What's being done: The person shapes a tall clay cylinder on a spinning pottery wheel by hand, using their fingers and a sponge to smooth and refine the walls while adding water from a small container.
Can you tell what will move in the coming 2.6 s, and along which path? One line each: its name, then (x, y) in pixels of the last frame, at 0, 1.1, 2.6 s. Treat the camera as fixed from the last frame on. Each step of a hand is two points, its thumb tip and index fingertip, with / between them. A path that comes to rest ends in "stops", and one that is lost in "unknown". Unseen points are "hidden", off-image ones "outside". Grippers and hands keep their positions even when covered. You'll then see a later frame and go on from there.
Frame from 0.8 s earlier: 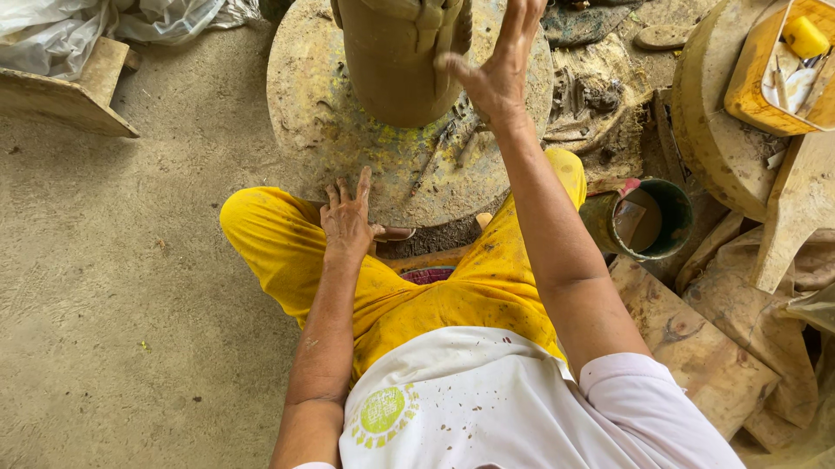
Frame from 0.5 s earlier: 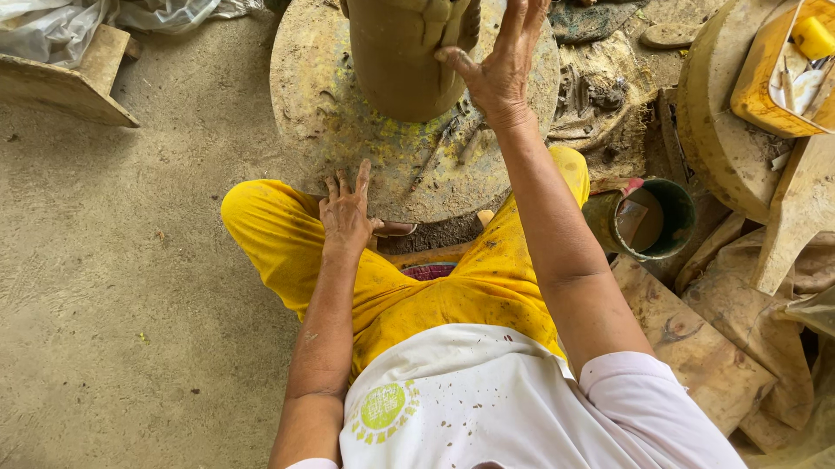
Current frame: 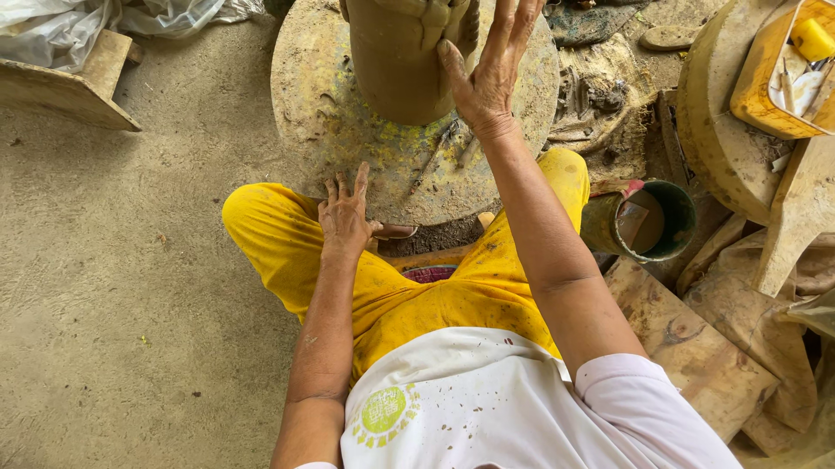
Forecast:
left hand: (380, 226)/(362, 159) (382, 227)/(359, 158) (382, 202)/(347, 167)
right hand: (442, 40)/outside (448, 89)/(484, 55) (453, 95)/(473, 70)

